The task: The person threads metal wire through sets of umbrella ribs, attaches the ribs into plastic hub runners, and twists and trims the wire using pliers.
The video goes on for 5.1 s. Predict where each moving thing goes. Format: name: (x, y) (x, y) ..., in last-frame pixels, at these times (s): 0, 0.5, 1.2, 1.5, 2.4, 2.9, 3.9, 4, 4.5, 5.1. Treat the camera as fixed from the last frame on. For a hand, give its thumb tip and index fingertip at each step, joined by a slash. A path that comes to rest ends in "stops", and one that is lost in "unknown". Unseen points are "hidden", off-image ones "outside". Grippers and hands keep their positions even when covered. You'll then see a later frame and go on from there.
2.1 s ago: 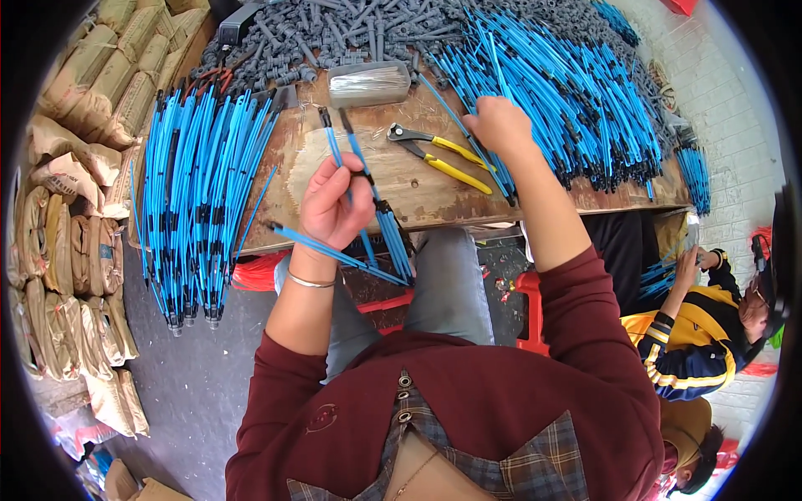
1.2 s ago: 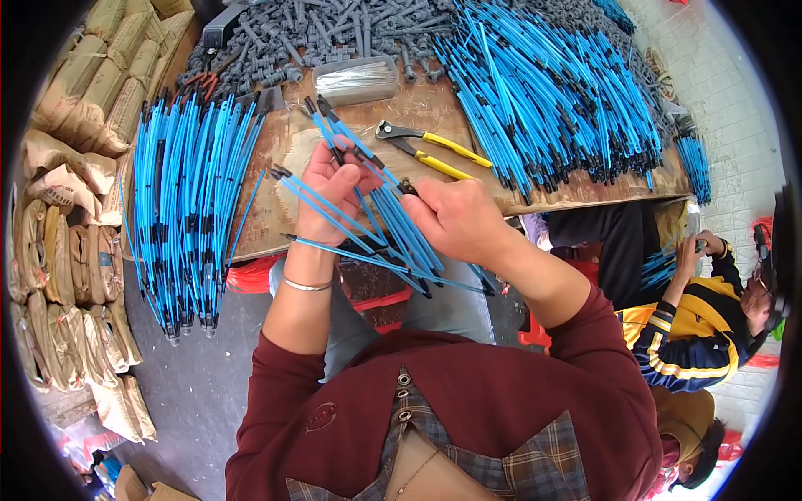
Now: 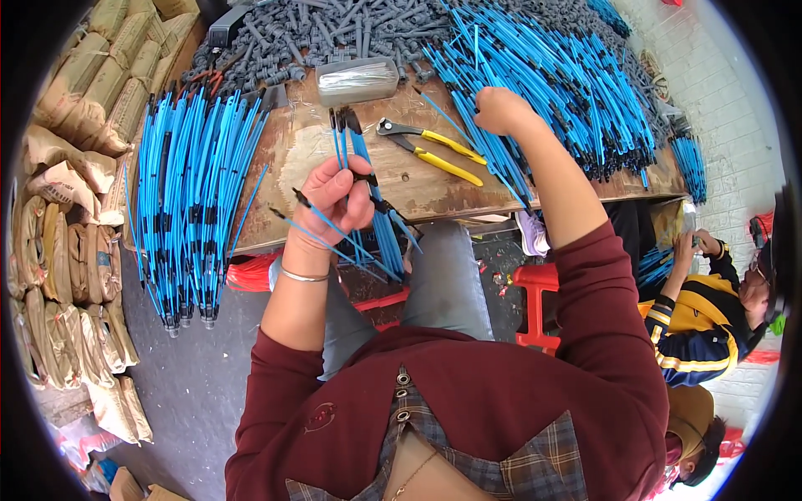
bundle of blue umbrella ribs: (366, 203) (381, 189) (378, 192) (375, 196) (368, 190) (360, 204) (371, 195) (368, 198) (354, 217) (349, 216)
blue folding umbrella rib: (486, 123) (418, 171) (365, 223) hidden hidden hidden hidden hidden hidden hidden
blue folding umbrella rib: hidden hidden (468, 96) (496, 52) (393, 174) hidden hidden hidden hidden hidden
blue folding umbrella rib: hidden hidden hidden hidden hidden (470, 107) (398, 185) hidden hidden hidden
left hand: (337, 178)/(352, 171) (348, 147)/(361, 135) (347, 164)/(354, 144) (348, 167)/(357, 149) (338, 152)/(344, 142) (347, 195)/(356, 177) (347, 162)/(353, 148) (340, 170)/(345, 153) (343, 212)/(355, 190) (337, 182)/(349, 169)
right hand: (481, 113)/(484, 107) (420, 181)/(424, 165) (450, 94)/(468, 95) (493, 62)/(496, 73) (437, 128)/(446, 135) (473, 96)/(475, 88) (420, 186)/(410, 164) (435, 116)/(429, 104) (456, 85)/(456, 79) (448, 94)/(453, 89)

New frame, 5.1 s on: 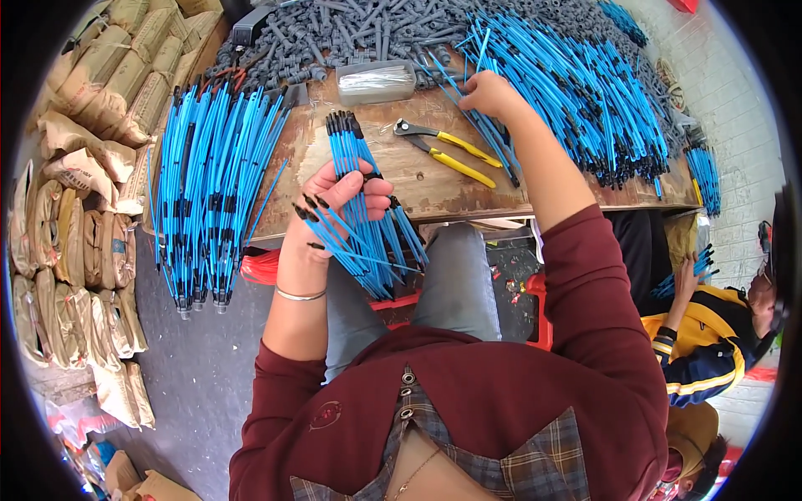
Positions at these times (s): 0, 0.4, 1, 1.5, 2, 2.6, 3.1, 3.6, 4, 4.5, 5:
bundle of blue umbrella ribs: (363, 210) (366, 215) (394, 250) (403, 239) (377, 236) (376, 223) (377, 221) (379, 241) (381, 249) (374, 237) (368, 219)
blue folding umbrella rib: (479, 110) (523, 71) hidden hidden hidden hidden hidden hidden hidden hidden hidden
thin metal wire: hidden hidden hidden hidden hidden hidden (374, 72) hidden hidden hidden (401, 210)
left hand: (353, 177)/(365, 165) (350, 167)/(363, 159) (406, 248)/(408, 233) (421, 241)/(423, 230) (388, 233)/(395, 225) (387, 220)/(393, 206) (387, 218)/(391, 203) (390, 234)/(396, 221) (396, 241)/(402, 225) (384, 232)/(391, 216) (377, 222)/(383, 205)
right hand: (466, 98)/(470, 93) (513, 67)/(499, 76) (424, 257)/(420, 240) (433, 214)/(425, 166) (387, 132)/(380, 112) (378, 70)/(378, 68) (381, 60)/(378, 64) (377, 213)/(377, 193) (391, 223)/(389, 207) (390, 356)/(382, 361) (425, 210)/(418, 199)

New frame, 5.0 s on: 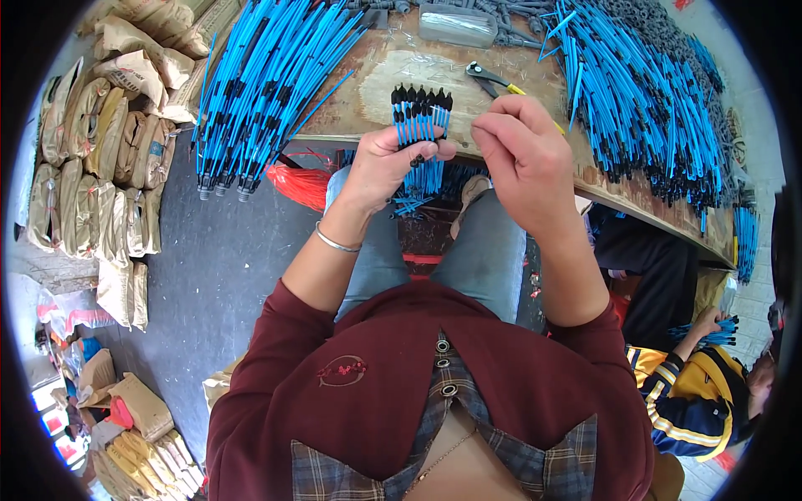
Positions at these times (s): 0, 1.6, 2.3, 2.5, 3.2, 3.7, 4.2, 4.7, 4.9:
thin metal wire: (461, 125) (457, 106) (454, 105) (450, 105) (442, 96) (434, 97) (433, 100) (428, 121) (423, 129)
right hand: (485, 132)/(481, 118) (507, 128)/(485, 103) (492, 133)/(480, 109) (491, 121)/(474, 101) (476, 116)/(459, 92) (479, 112)/(456, 93) (481, 107)/(455, 90) (467, 101)/(451, 56) (494, 21)/outside

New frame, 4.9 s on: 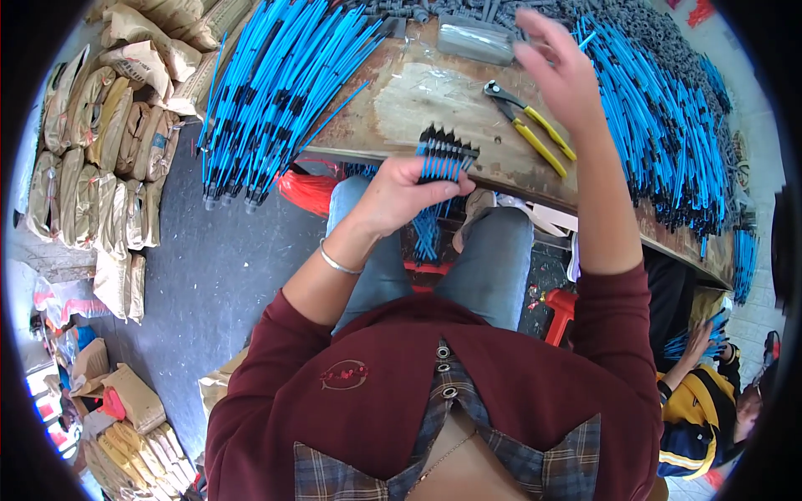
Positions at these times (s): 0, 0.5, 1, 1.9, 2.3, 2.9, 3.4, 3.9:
bundle of blue umbrella ribs: (441, 173) (443, 182) (450, 181) (457, 185) (454, 184) (449, 185) (443, 183) (442, 183)
thin metal wire: (444, 150) (431, 175) (438, 171) (445, 176) (443, 172) (434, 172) stops
thin metal wire: hidden (473, 29) (518, 157) (517, 148) (504, 144) (494, 146) (483, 143) (478, 145)
left hand: (456, 190)/(467, 177) (453, 207)/(467, 181) (463, 206)/(475, 177) (468, 207)/(482, 181) (466, 206)/(480, 183) (463, 207)/(475, 181) (457, 206)/(469, 181) (454, 204)/(467, 184)
right hand: (525, 45)/(526, 18) (491, 32)/(498, 34) (545, 171)/(537, 157) (551, 166)/(537, 146) (531, 163)/(522, 144) (520, 165)/(512, 149) (512, 152)/(502, 139) (503, 149)/(493, 134)

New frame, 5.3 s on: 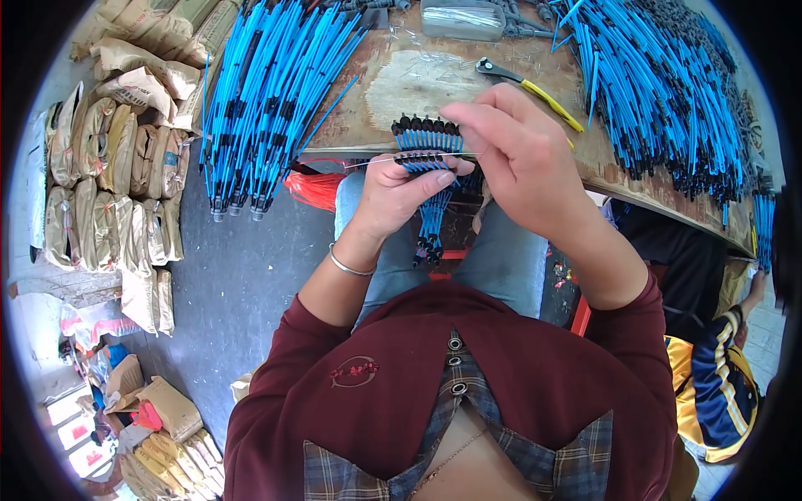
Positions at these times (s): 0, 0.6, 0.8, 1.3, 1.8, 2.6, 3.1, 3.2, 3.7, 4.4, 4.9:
bundle of blue umbrella ribs: (427, 165) (416, 174) (417, 175) (407, 180) (411, 185) (418, 192) (420, 184) (419, 178) (429, 157) (426, 109) (441, 230)
thin metal wire: (415, 157) (404, 164) (401, 164) (392, 171) (397, 176) (399, 180) (406, 175) (404, 168) (424, 130) (424, 230) (423, 322)
thin metal wire: (439, 121) (416, 138) (414, 139) (403, 144) (404, 150) (404, 157) (400, 146) (413, 138) (424, 109) (436, 200) (443, 284)
left hand: (447, 177)/(456, 159) (435, 185)/(442, 170) (434, 189)/(442, 175) (425, 189)/(433, 167) (428, 194)/(435, 176) (434, 199)/(435, 185) (435, 189)/(442, 177) (437, 184)/(444, 171) (448, 166)/(458, 146) (432, 57)/(443, 55) (454, 238)/(467, 227)
right hand: (473, 134)/(451, 111) (448, 143)/(427, 129) (442, 144)/(423, 132) (432, 150)/(413, 141) (427, 160)/(413, 140) (424, 166)/(414, 148) (440, 142)/(429, 129) (473, 126)/(469, 110) (507, 111)/(508, 94) (588, 90)/(587, 70) (542, 39)/(537, 38)

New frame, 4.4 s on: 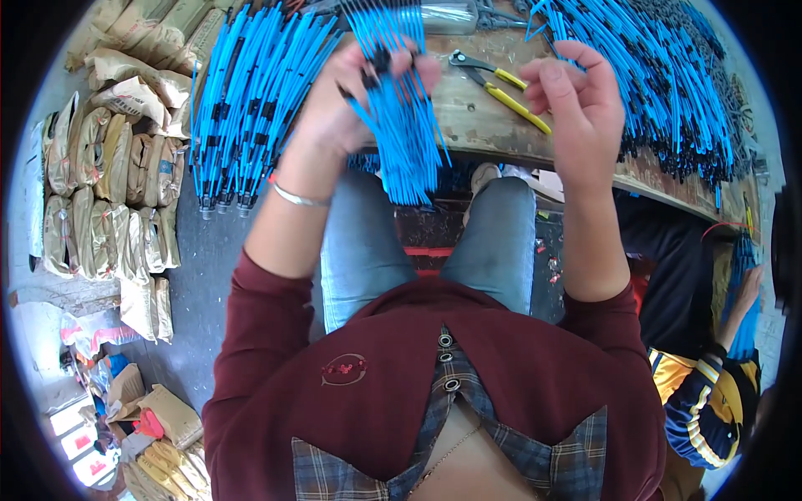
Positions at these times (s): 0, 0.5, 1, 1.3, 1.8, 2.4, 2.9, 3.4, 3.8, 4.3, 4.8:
bundle of blue umbrella ribs: (395, 100) (410, 213) (403, 187) (416, 196) (426, 203) (422, 203) (408, 193) (408, 189) (410, 188) (417, 195) (417, 191)
thin metal wire: (394, 214) (394, 304) (381, 276) (390, 279) (395, 285) (394, 285) (378, 263) (382, 260) (384, 257) stops
thin metal wire: (405, 185) (414, 265) (403, 223) (414, 233) (419, 237) (416, 240) (402, 219) (404, 215) (406, 212) (407, 214) (405, 206)
thin metal wire: hidden hidden (433, 12) (440, 7) (491, 132) (481, 126) (465, 112) (456, 110) (440, 99) (447, 111) (440, 109)
left hand: (398, 51)/(409, 47) (422, 220)/(436, 209) (417, 222)/(428, 208) (421, 227)/(434, 216) (433, 232)/(452, 212) (433, 236)/(448, 218) (413, 194)/(436, 208) (418, 214)/(431, 203) (420, 213)/(428, 204) (417, 218)/(424, 216) (412, 209)/(420, 214)
right hand: (550, 67)/(549, 49) (509, 27)/(505, 27) (447, 15)/(447, 11) (459, 20)/(459, 11) (516, 141)/(505, 132) (504, 134)/(494, 125) (487, 118)/(479, 110) (480, 114)/(470, 106) (469, 107)/(446, 95) (480, 114)/(458, 110) (474, 110)/(452, 109)

